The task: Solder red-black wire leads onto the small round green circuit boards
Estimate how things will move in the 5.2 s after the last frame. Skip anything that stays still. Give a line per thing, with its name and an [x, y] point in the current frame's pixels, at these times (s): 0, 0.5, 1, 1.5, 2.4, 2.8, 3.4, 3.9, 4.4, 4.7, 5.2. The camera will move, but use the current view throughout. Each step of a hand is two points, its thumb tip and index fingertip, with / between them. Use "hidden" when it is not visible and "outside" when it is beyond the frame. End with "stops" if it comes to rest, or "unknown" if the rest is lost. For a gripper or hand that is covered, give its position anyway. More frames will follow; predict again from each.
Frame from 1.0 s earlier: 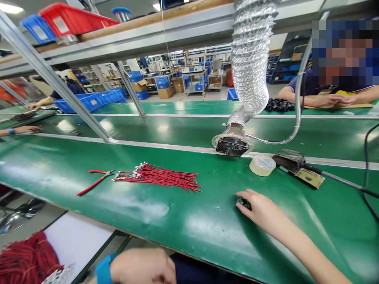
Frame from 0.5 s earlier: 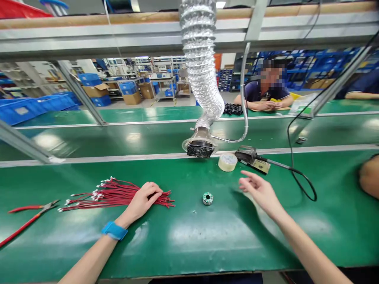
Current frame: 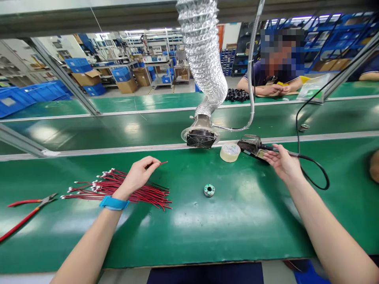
soldering iron with grey handle: [278, 150] [292, 171] [221, 190] [229, 197] [251, 209] [252, 209] [256, 210] [253, 211] [252, 210] [254, 210] [268, 187]
red-black wire lead with white plug: [121, 177] [148, 181] [147, 175] [160, 177] stops
left hand: [159, 162]/[159, 167] [190, 177]/[190, 181] [192, 179]/[192, 185] [204, 189]/[203, 195] stops
right hand: [275, 145]/[273, 146] [282, 159]/[280, 163] [211, 194]/[208, 176] [218, 194]/[217, 181] [237, 202]/[230, 203] [238, 202]/[232, 202] [241, 202]/[234, 201] [235, 201]/[229, 200] [235, 202]/[229, 202] [239, 201]/[233, 201] [253, 179]/[248, 173]

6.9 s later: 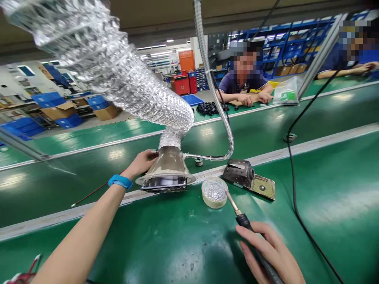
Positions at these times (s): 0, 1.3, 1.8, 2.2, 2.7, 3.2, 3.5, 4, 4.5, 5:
soldering iron with grey handle: [256, 246] [276, 160] [271, 145] [295, 168] outside outside outside outside outside outside
small round green circuit board: [153, 153] [99, 178] stops
small round green circuit board: [199, 162] hidden hidden hidden outside stops
small round green circuit board: [291, 137] [291, 137] [290, 179] [288, 235] outside outside hidden hidden hidden outside
red-black wire lead with white plug: [105, 185] [61, 192] stops
right hand: [247, 242]/[236, 228] [267, 150]/[261, 144] [260, 143]/[262, 137] [283, 162]/[286, 157] outside outside outside outside outside outside

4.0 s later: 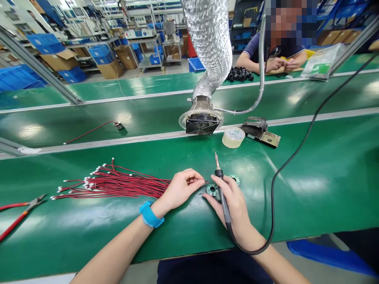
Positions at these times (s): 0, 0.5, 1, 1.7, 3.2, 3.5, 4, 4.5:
soldering iron with grey handle: [223, 197] [227, 201] [276, 221] [273, 218] [241, 190] [243, 193] [243, 194] [236, 197]
small round green circuit board: [234, 181] [234, 181] [234, 181] [234, 181] [231, 180] [231, 185] [231, 186] [224, 190]
small round green circuit board: [212, 189] [215, 192] [222, 190] [223, 187] [230, 186] [204, 177] [160, 129] [166, 130]
red-black wire lead with white plug: [157, 178] [169, 176] [190, 181] [194, 178] [194, 176] [157, 170] [128, 125] [141, 131]
left hand: [205, 181]/[204, 185] [208, 186]/[208, 191] [212, 191]/[213, 196] [211, 193]/[213, 197] [215, 194]/[215, 193] [206, 185]/[197, 176] [163, 133]/[164, 125] [181, 172]/[180, 176]
right hand: [209, 193]/[212, 175] [210, 197]/[217, 177] [259, 208]/[247, 207] [255, 207]/[244, 205] [234, 188]/[230, 172] [233, 189]/[232, 173] [231, 192]/[231, 174] [224, 195]/[223, 178]

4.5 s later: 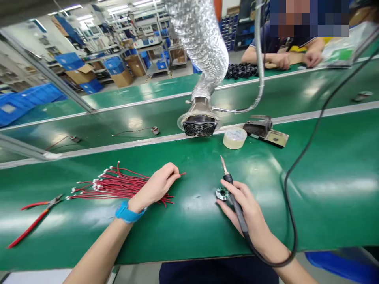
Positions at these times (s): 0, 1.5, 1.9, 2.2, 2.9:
soldering iron with grey handle: [235, 202] [292, 232] [300, 228] stops
red-black wire lead with white plug: [145, 179] [184, 196] [185, 195] stops
left hand: [180, 174]/[178, 179] [225, 197]/[226, 202] stops
right hand: [223, 199]/[221, 181] [270, 215]/[257, 213] [278, 210]/[264, 210] stops

